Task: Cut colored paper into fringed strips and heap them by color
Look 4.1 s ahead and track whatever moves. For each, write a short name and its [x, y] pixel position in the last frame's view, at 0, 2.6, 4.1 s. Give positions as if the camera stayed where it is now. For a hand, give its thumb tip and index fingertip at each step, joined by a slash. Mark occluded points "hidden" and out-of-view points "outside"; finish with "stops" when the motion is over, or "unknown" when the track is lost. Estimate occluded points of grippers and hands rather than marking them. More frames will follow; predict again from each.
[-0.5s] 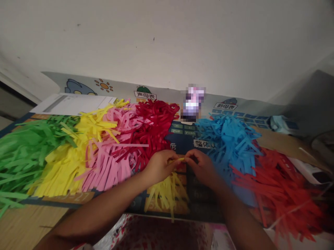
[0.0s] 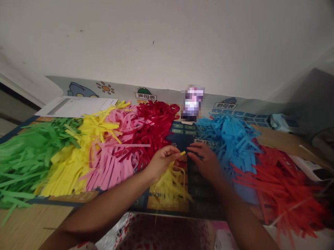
yellow paper tassel: [170, 183] [169, 196] [168, 229]
left hand: [183, 155]/[180, 154] [186, 164]/[182, 159] [184, 191]/[183, 181]
right hand: [190, 152]/[188, 149] [281, 164]/[272, 165] [196, 187]/[195, 194]

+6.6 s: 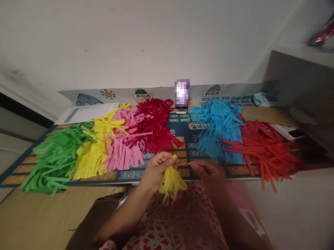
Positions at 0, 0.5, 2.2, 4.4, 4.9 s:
yellow paper tassel: [172, 181] [174, 173] [172, 186] hidden hidden
small white twist tie: [186, 164] [176, 151] [177, 168] hidden hidden
left hand: [175, 160]/[172, 159] [172, 152]/[170, 152] [181, 170]/[177, 150] [84, 172]/[95, 170] [40, 139]/[42, 138]
right hand: [192, 164]/[191, 166] [182, 153]/[179, 158] [182, 165]/[184, 171] unknown

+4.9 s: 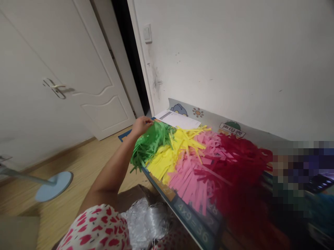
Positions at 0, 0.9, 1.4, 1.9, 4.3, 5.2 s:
light green fringed paper sheet: [150, 136] [175, 148] [180, 160] [179, 166] [247, 196] outside
left hand: [152, 124]/[153, 124] [181, 150]/[178, 147] [173, 149]/[170, 157] [185, 163]/[174, 166] [168, 126]/[169, 125] outside

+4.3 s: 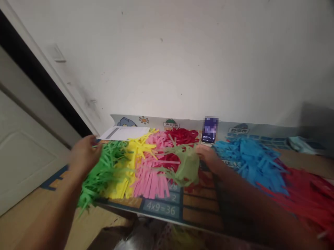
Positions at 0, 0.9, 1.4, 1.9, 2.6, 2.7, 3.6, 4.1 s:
light green fringed paper sheet: [184, 164] [227, 175] [229, 189] [238, 210] [216, 202] [217, 200] [220, 203] [215, 197]
left hand: [110, 142]/[113, 141] [211, 177]/[214, 167] [217, 187]/[220, 183] [216, 211]/[218, 200] [195, 206]/[198, 202] [205, 213]/[208, 199] [216, 216]/[222, 211] [206, 189]/[200, 194]
right hand: [194, 150]/[197, 155] [247, 182]/[238, 178] [210, 215]/[204, 208] [318, 215]/[310, 196] [242, 219]/[232, 213] [240, 216]/[231, 211] [240, 216]/[229, 209] [227, 195]/[231, 202]

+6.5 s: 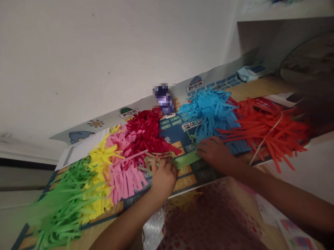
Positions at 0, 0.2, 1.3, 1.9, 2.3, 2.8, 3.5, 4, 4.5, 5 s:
light green fringed paper sheet: [187, 160] [183, 162] [186, 162] [183, 167] [184, 167] [184, 167] [185, 164] [180, 165] [183, 165] [183, 164]
left hand: [175, 168]/[177, 173] [173, 169]/[175, 173] [181, 176]/[184, 168] [173, 177]/[174, 177] [172, 171]/[171, 177] [173, 170]/[171, 175] [181, 176]/[178, 176] [176, 172]/[176, 174] [170, 170]/[171, 173] [171, 170]/[171, 172]
right hand: [200, 153]/[197, 154] [194, 161]/[192, 162] [193, 164]/[192, 166] [195, 164]/[198, 166] [191, 159]/[199, 162] [192, 160]/[200, 162] [193, 163]/[197, 166] [188, 165]/[189, 167] [193, 157]/[196, 158] [194, 158]/[196, 158]

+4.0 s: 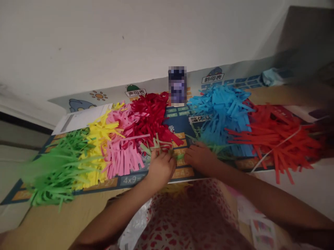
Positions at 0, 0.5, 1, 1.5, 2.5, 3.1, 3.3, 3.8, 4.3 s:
left hand: [175, 161]/[174, 163] [170, 158]/[170, 160] [170, 158]/[169, 160] [179, 160]/[177, 162] [171, 158]/[171, 158] [171, 156]/[170, 159] [170, 156]/[171, 156] [180, 159]/[180, 159] [178, 147]/[179, 147]
right hand: [188, 157]/[189, 160] [194, 151]/[197, 152] [195, 151]/[197, 152] [188, 156]/[191, 158] [195, 150]/[197, 152] [195, 150]/[198, 152] [196, 150]/[197, 150] [186, 156]/[187, 158] [183, 149]/[179, 147]

